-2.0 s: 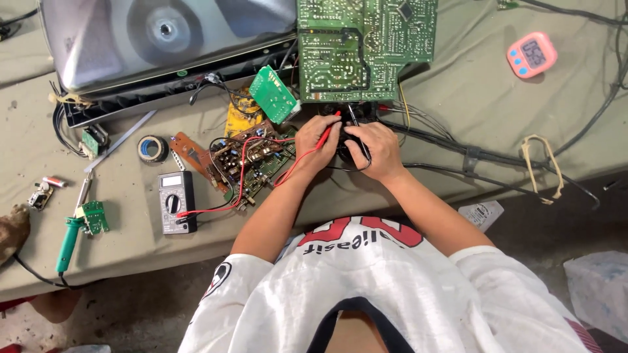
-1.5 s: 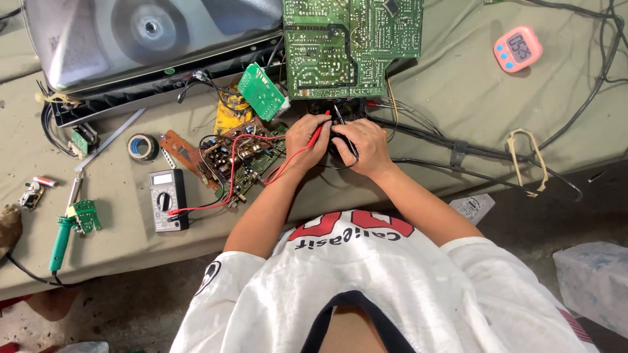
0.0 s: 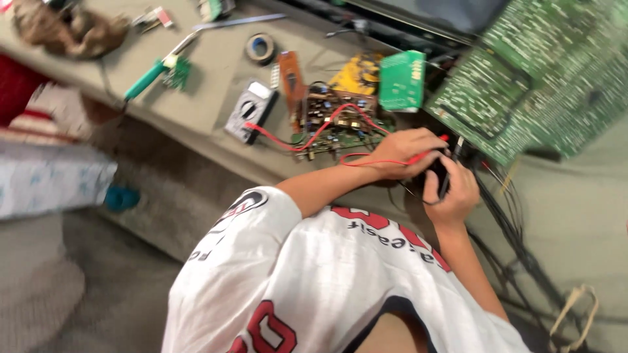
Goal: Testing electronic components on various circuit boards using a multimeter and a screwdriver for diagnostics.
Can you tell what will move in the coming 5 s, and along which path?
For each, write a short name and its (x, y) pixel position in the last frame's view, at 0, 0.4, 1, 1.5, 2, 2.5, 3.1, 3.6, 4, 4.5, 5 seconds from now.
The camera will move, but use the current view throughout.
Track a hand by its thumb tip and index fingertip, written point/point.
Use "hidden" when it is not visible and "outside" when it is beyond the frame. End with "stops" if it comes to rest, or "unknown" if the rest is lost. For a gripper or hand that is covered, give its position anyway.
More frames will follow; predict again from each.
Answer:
right hand: (431, 170)/(444, 155) (428, 171)/(442, 156) (430, 166)/(442, 153) (435, 165)/(444, 154) (436, 164)/(445, 153) (435, 165)/(445, 153) (442, 166)/(448, 155) (448, 169)/(451, 159) stops

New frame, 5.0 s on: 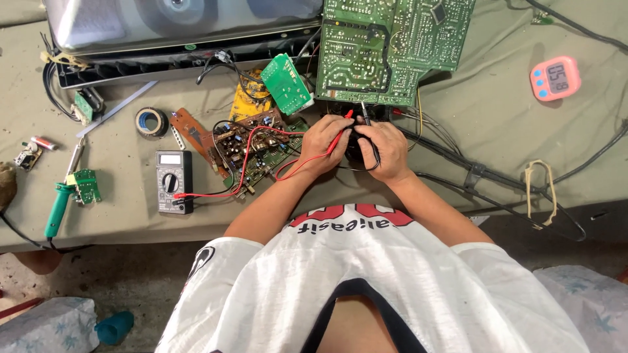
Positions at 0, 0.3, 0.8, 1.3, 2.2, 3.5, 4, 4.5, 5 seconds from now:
red multimeter probe: (339, 134) (339, 134) (339, 135) (338, 135) (332, 131) (315, 150) (322, 158) (315, 157) (325, 154)
left hand: (348, 130)/(354, 122) (348, 129)/(354, 122) (348, 129)/(354, 121) (348, 130)/(353, 122) (342, 124)/(348, 117) (318, 156)/(331, 148) (324, 170)/(327, 160) (334, 166)/(331, 161) (335, 158)/(338, 151)
right hand: (360, 139)/(356, 129) (361, 139)/(356, 130) (361, 139)/(356, 129) (360, 142)/(354, 133) (354, 140)/(354, 129) (345, 140)/(351, 130) (350, 141)/(353, 129) (351, 134)/(350, 126) (360, 134)/(361, 124)

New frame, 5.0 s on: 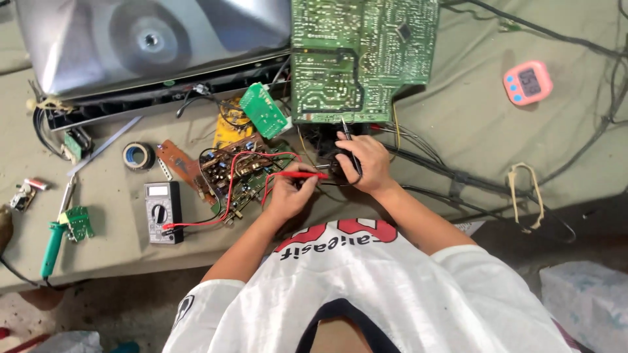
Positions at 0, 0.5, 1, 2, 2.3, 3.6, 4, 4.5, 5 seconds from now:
red multimeter probe: (305, 175) (305, 147) (298, 142) (290, 151) (303, 163) stops
left hand: (315, 178)/(317, 171) (317, 144)/(319, 137) (310, 134)/(309, 131) (304, 143)/(306, 138) (315, 158)/(319, 153) (314, 159)/(317, 154) (317, 158)/(321, 153) stops

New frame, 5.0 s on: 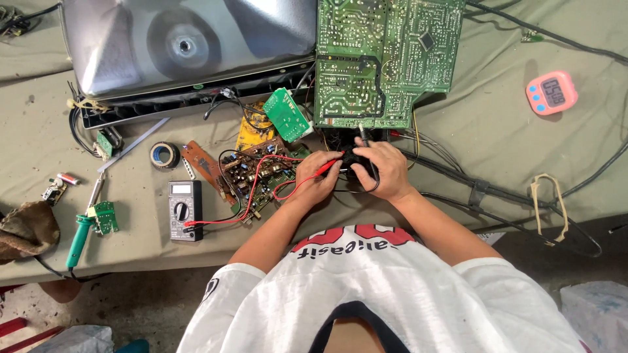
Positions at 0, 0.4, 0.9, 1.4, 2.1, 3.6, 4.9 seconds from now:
black multimeter probe: (369, 157) (368, 156) (368, 156) (361, 161) (361, 159) (357, 170) (372, 159)
left hand: (339, 161)/(343, 156) (339, 160)/(343, 156) (337, 162)/(341, 157) (333, 167)/(332, 157) (327, 164)/(329, 157) (331, 164)/(330, 156) (334, 154)/(337, 143)
right hand: (351, 163)/(353, 151) (351, 163)/(352, 153) (351, 163)/(351, 151) (345, 165)/(345, 153) (345, 163)/(347, 153) (344, 179)/(345, 159) (357, 169)/(359, 151)

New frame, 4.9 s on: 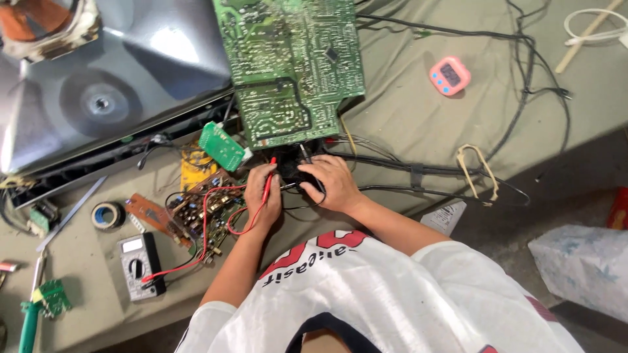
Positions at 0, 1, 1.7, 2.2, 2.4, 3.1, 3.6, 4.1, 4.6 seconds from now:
red multimeter probe: (270, 179) (259, 172) (262, 174) (254, 178) (252, 172) (245, 184) stops
black multimeter probe: (313, 172) (317, 169) (317, 171) (313, 171) (310, 172) (304, 176) (321, 174) (304, 179) (306, 184)
left hand: (275, 175)/(276, 165) (273, 164)/(272, 159) (275, 164)/(276, 160) (267, 170)/(264, 163) (260, 173)/(256, 161) (223, 242)/(212, 231) (207, 258)/(203, 253) (141, 280)/(112, 279) (138, 278)/(120, 274)
right hand: (301, 184)/(299, 167) (301, 183)/(299, 164) (300, 183)/(299, 164) (295, 187)/(293, 165) (290, 191)/(290, 166) (284, 193)/(288, 171) (300, 180)/(299, 165) (289, 194)/(287, 177) (286, 195)/(287, 178)

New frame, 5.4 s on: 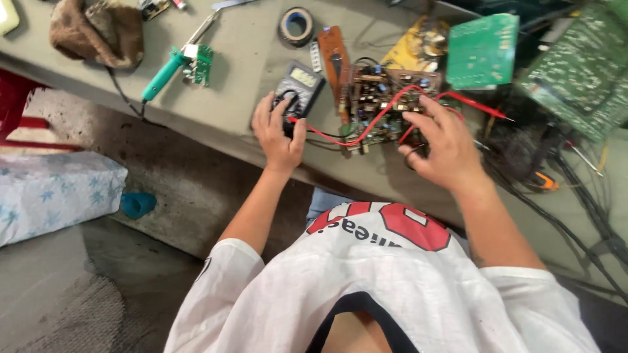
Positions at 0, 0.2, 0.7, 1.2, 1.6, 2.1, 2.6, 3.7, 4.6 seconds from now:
black multimeter probe: (424, 149) (465, 156) (465, 156) (465, 156) (465, 156) (465, 156) (465, 156) hidden hidden
orange and black screwdriver: (520, 170) (520, 170) (520, 170) (526, 171) (568, 173) (624, 161) (514, 147) (495, 170) (518, 183)
brown circuit board with green underside: (392, 96) (392, 96) (398, 98) (397, 103) (391, 72) (411, 97) (433, 104) (451, 118) (461, 119)
left hand: (305, 121)/(289, 102) (360, 135)/(352, 112) (417, 121)/(417, 81) (409, 110)/(403, 83) (386, 76)/(378, 57) (414, 100)/(392, 80) (443, 107)/(422, 81) (320, 42)/(328, 30) (431, 125)/(446, 90)
right hand: (402, 148)/(406, 115) (456, 168)/(473, 142) (583, 208)/(595, 199) (529, 186)/(547, 170) (579, 186)/(592, 172) outside (527, 157)/(525, 157) (473, 177)/(478, 163) (485, 184)/(489, 170)

